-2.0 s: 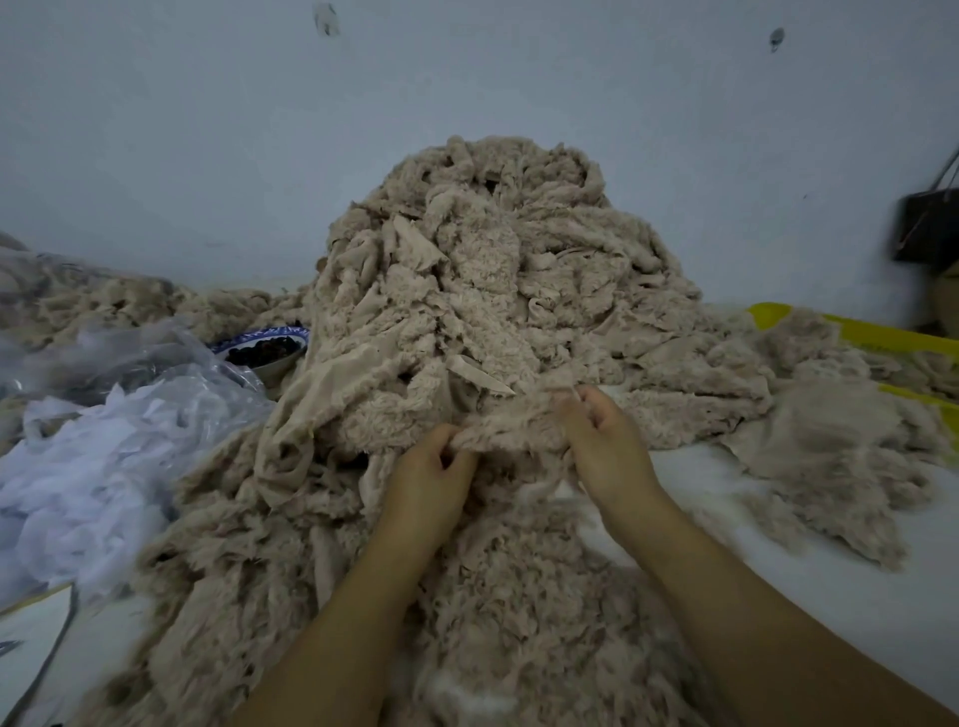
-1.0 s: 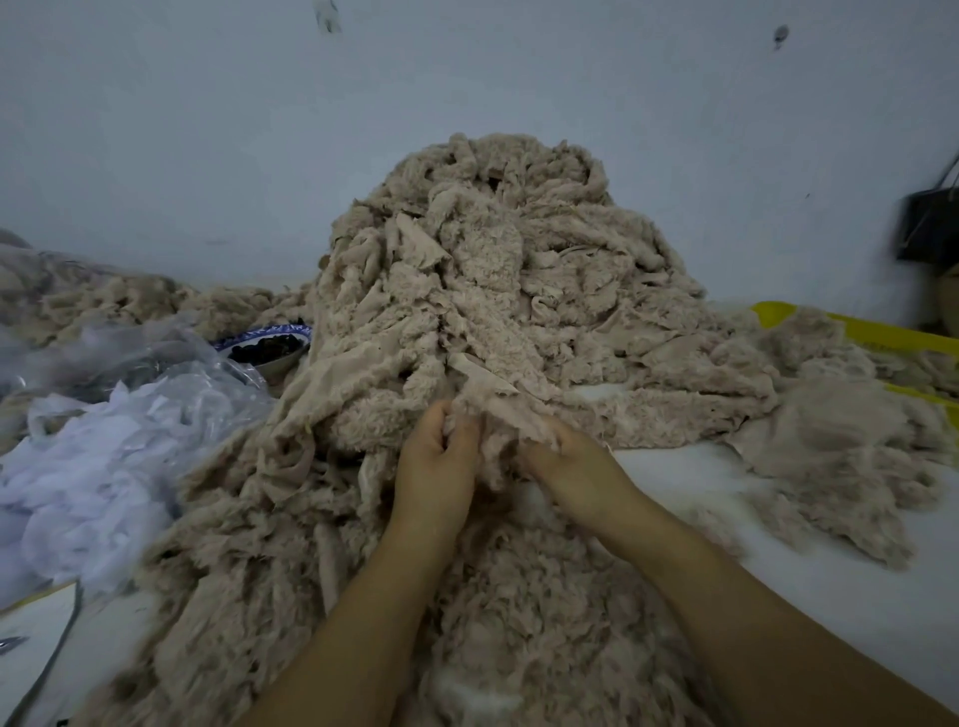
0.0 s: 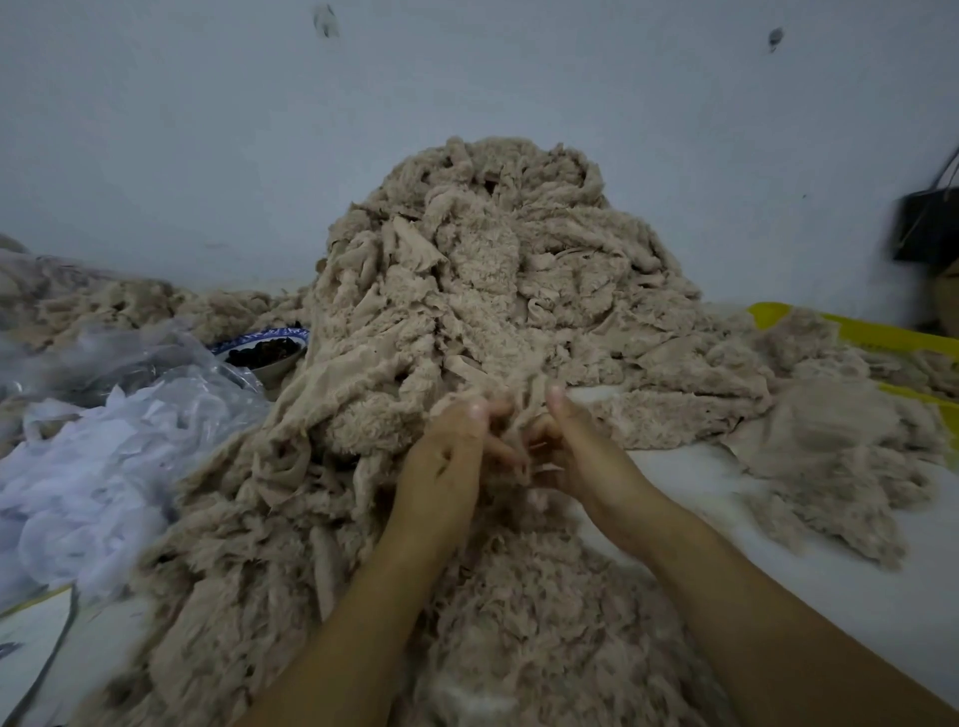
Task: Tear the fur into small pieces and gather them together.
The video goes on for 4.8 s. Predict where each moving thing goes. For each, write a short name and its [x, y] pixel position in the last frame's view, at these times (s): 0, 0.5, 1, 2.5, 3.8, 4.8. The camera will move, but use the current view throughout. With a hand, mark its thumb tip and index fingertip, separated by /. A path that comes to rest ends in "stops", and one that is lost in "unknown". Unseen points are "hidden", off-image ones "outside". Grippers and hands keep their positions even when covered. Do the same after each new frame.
beige fur piece: [509, 420] [479, 418] [516, 444] [529, 492] [529, 429] [454, 438]
left hand: [471, 400]/[528, 428] [410, 381]/[404, 361] [496, 428]/[511, 421] [526, 418]/[525, 482] [453, 418]/[466, 409] [432, 407]/[464, 401]
right hand: [539, 386]/[509, 447] [537, 429]/[550, 455] [523, 436]/[558, 459] [526, 399]/[517, 432] [592, 384]/[600, 412] [491, 455]/[505, 456]

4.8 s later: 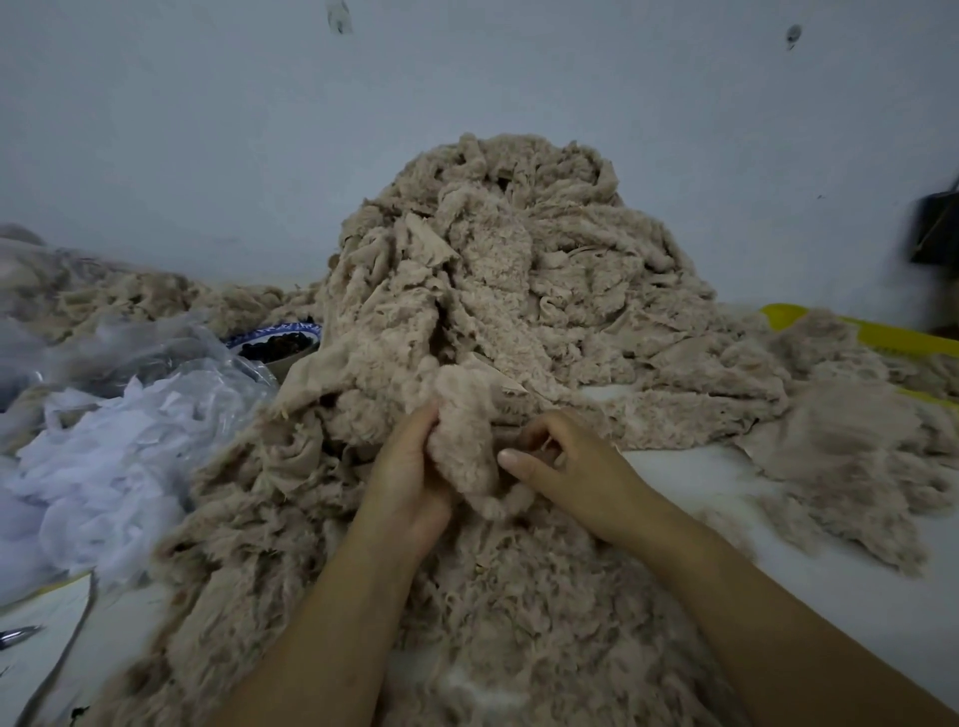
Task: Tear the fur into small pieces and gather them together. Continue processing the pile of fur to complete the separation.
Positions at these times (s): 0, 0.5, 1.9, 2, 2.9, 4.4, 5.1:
beige fur piece: [468, 435] [451, 446] [484, 416] [474, 423] [516, 444] [538, 480] [528, 462]
left hand: [446, 403]/[477, 398] [433, 408]/[463, 412] [495, 417]/[518, 427] [460, 400]/[502, 412] [446, 402]/[484, 397] [533, 425]/[554, 444] [432, 374]/[480, 435]
right hand: [505, 452]/[518, 453] [460, 511]/[529, 524] [456, 477]/[465, 485] [461, 474]/[487, 492] [599, 375]/[572, 397] [535, 399]/[517, 409] [526, 416]/[521, 390]

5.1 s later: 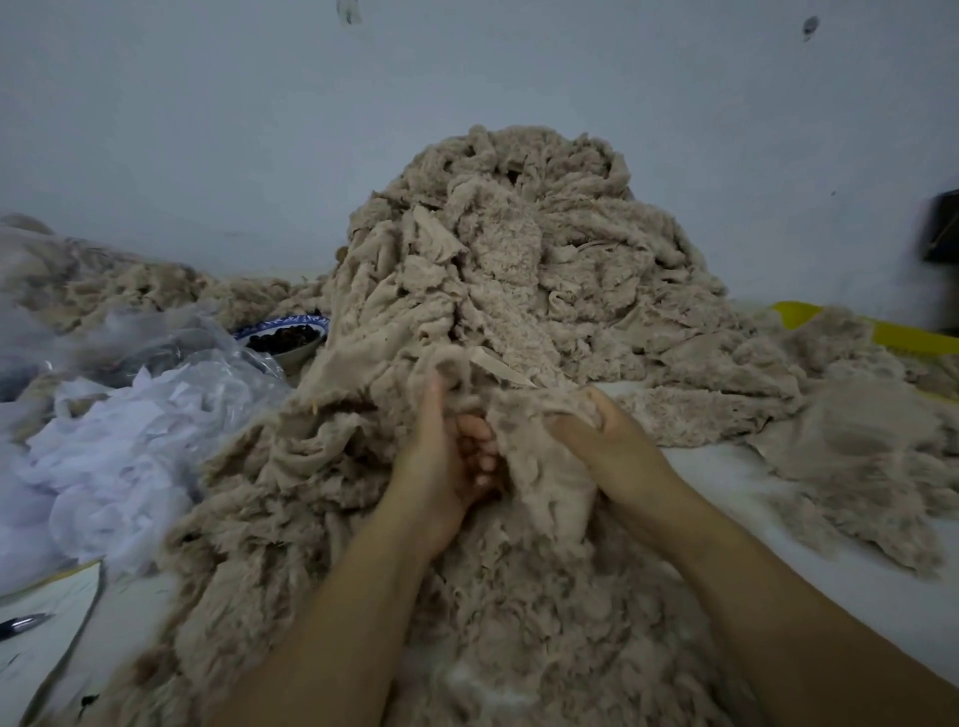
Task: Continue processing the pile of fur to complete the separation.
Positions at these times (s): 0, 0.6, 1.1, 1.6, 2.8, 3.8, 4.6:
beige fur piece: [539, 457] [525, 496] [561, 472] [538, 451] [560, 439] [596, 400] [523, 399]
left hand: [443, 367]/[491, 430] [450, 400]/[467, 391] [475, 369]/[543, 405] [469, 386]/[490, 412] [478, 357]/[498, 350] [556, 422]/[544, 437] [425, 392]/[452, 395]
right hand: [537, 411]/[533, 385] [486, 444]/[504, 478] [541, 397]/[515, 413] [552, 383]/[541, 397] [632, 391]/[620, 397] [638, 352]/[640, 346] [620, 410]/[620, 388]

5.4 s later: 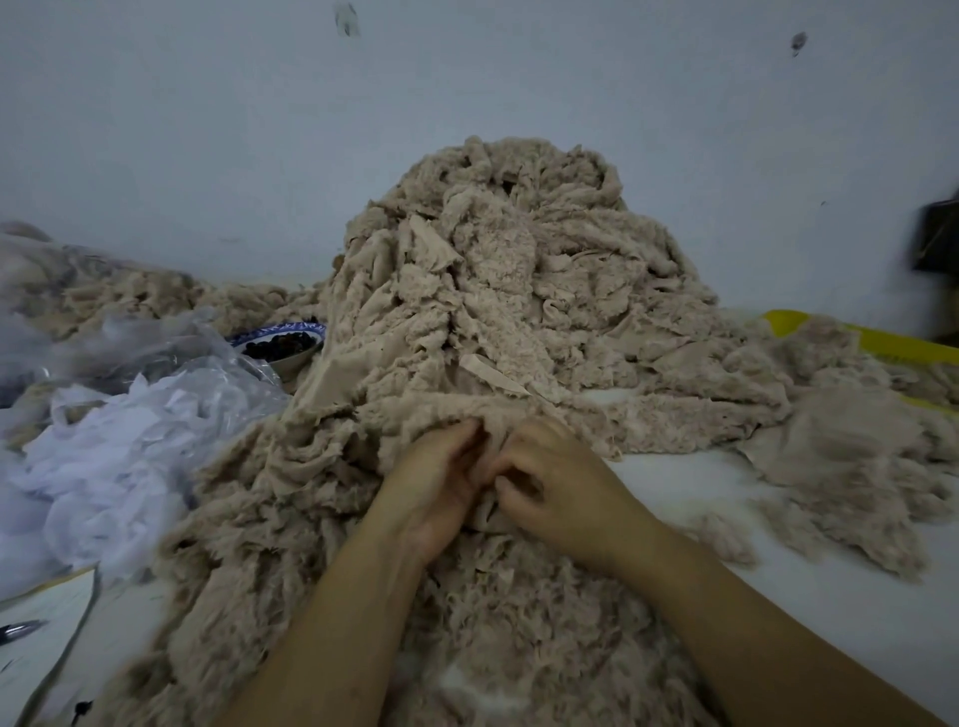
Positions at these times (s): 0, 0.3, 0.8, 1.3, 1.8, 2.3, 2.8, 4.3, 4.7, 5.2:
beige fur piece: [472, 423] [496, 427] [505, 449] [538, 451] [525, 442] [504, 449] [508, 437] [752, 368] stops
beige fur piece: hidden hidden hidden hidden hidden hidden hidden [504, 468] [527, 467] [516, 451]
left hand: [481, 422]/[494, 422] [437, 407]/[461, 388] [506, 398]/[535, 415] [491, 448]/[496, 438] [476, 393]/[491, 390] [542, 423]/[561, 432] [492, 403]/[503, 392] [496, 457]/[490, 457] [525, 445]/[541, 455] [499, 424]/[521, 444]
right hand: [491, 478]/[487, 483] [547, 400]/[570, 453] [513, 433]/[549, 446] [567, 393]/[536, 406] [573, 391]/[554, 404] [536, 404]/[526, 426] [588, 390]/[596, 384] [526, 457]/[518, 448] [531, 421]/[502, 457] [533, 403]/[521, 449]

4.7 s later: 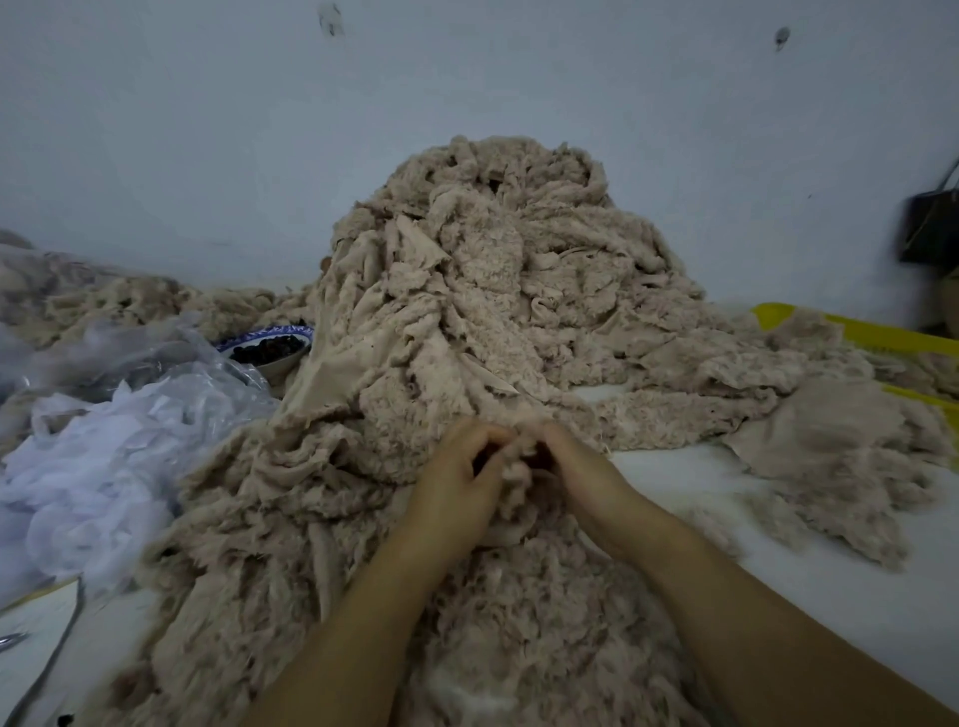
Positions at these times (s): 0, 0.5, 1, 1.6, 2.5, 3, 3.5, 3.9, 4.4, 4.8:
beige fur piece: [512, 465] [503, 449] [456, 441] [447, 434] [467, 495] [511, 482] [454, 494] [552, 455] [530, 459] [512, 465]
left hand: [511, 443]/[527, 452] [485, 423]/[508, 442] [453, 407]/[482, 417] [350, 408]/[379, 390] [463, 398]/[482, 412] [491, 410]/[525, 444] [383, 420]/[412, 400] [333, 381]/[409, 383] [498, 434]/[511, 441] [481, 411]/[507, 424]
right hand: [515, 419]/[488, 455] [518, 401]/[506, 447] [521, 408]/[515, 454] [555, 413]/[569, 447] [505, 409]/[502, 457] [527, 414]/[551, 448] [481, 516]/[533, 524] [561, 403]/[567, 419] [526, 390]/[534, 427] [560, 367]/[551, 416]

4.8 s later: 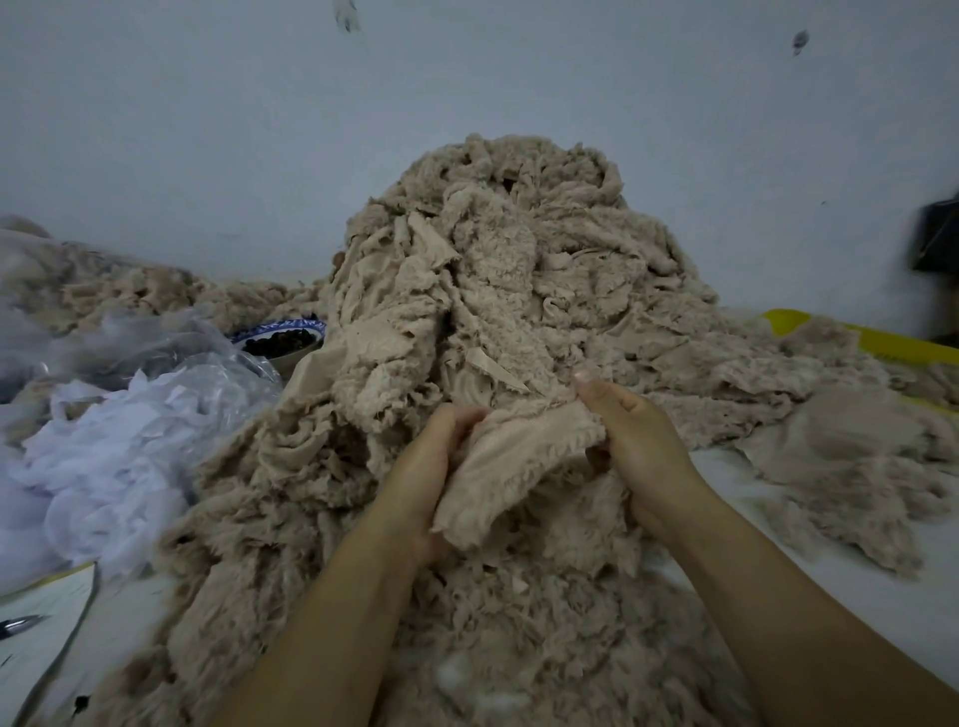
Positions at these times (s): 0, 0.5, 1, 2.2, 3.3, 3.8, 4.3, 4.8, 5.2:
beige fur piece: [524, 465] [473, 437] [512, 448] [530, 440] [521, 447] [802, 365] stops
beige fur piece: hidden hidden hidden hidden hidden [502, 444] [549, 483] [546, 484] [558, 431]
left hand: [497, 410]/[523, 423] [427, 383]/[473, 394] [411, 377]/[417, 396] [498, 401]/[514, 410] [493, 417]/[518, 435] [476, 438]/[475, 422] [543, 432]/[550, 441] [508, 443]/[510, 444] [449, 439]/[442, 461]
right hand: [577, 368]/[565, 417] [539, 440]/[548, 454] [592, 417]/[588, 423] [571, 377]/[559, 424] [492, 473]/[490, 522] [535, 423]/[526, 429] [544, 403]/[501, 442] [545, 405]/[519, 416] [621, 366]/[608, 367]

